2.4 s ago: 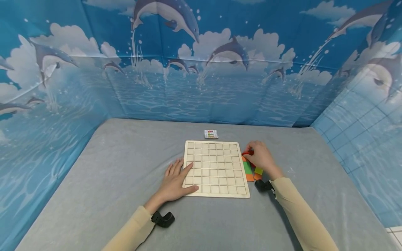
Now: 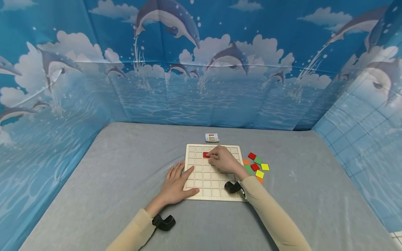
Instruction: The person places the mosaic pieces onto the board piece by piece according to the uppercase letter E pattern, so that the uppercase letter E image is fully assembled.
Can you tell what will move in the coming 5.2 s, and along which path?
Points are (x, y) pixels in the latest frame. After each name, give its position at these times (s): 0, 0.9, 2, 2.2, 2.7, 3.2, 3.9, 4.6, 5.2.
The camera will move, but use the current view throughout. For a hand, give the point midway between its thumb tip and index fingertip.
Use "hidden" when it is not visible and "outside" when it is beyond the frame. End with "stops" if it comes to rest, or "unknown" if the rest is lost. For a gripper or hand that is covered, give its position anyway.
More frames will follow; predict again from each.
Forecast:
red square tile: (252, 156) (252, 156) (253, 155) (253, 155) (253, 156) (249, 152) (221, 156) (213, 155) (213, 154)
right hand: (214, 158) (251, 153) (258, 157) (258, 157) (259, 158) (255, 154) (229, 155) (221, 154) (221, 154)

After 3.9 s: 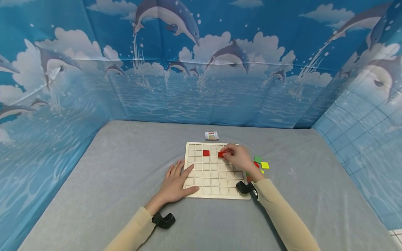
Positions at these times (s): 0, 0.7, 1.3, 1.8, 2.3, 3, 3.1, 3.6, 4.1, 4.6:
red square tile: (221, 155) (213, 153) stops
right hand: (229, 154) (221, 152) (221, 152) (220, 153) (230, 155) (257, 168) stops

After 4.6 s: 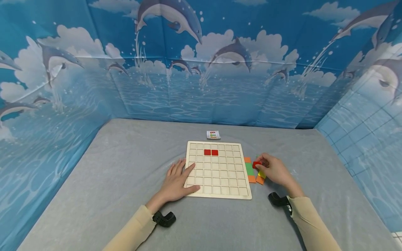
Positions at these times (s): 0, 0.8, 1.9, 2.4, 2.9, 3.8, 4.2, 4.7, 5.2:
red square tile: (256, 165) (229, 154) (222, 153) stops
right hand: (262, 165) (236, 154) (229, 153) (229, 154) (233, 161) (271, 161) (275, 167) (276, 166) (277, 163)

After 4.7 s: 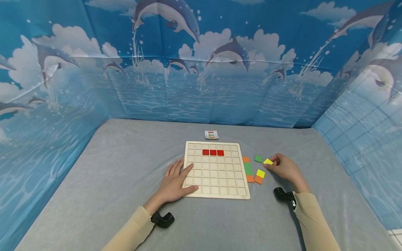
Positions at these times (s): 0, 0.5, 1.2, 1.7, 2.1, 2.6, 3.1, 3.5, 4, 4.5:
yellow square tile: (268, 162) (269, 161) (265, 158) (250, 157) (222, 158) (208, 159) stops
right hand: (274, 165) (275, 162) (272, 159) (256, 157) (230, 157) (215, 158) (214, 158) (213, 160) (216, 165) (243, 164)

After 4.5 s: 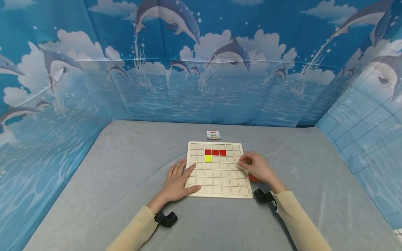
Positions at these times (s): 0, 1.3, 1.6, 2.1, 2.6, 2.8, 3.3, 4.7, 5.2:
green square tile: (250, 165) (250, 165) (250, 165) (250, 165) (252, 164) (253, 165) (254, 165) (208, 165) (208, 166)
right hand: (244, 164) (257, 164) (257, 165) (257, 164) (257, 164) (258, 165) (260, 166) (215, 165) (215, 166)

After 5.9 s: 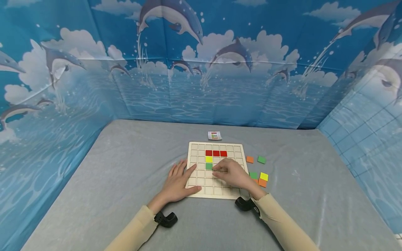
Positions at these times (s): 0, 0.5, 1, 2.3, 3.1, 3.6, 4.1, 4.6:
green square tile: (254, 175) (254, 175) (254, 175) (255, 174) (230, 170) (217, 168) stops
right hand: (219, 172) (243, 170) (255, 174) (259, 176) (235, 172) (224, 167) stops

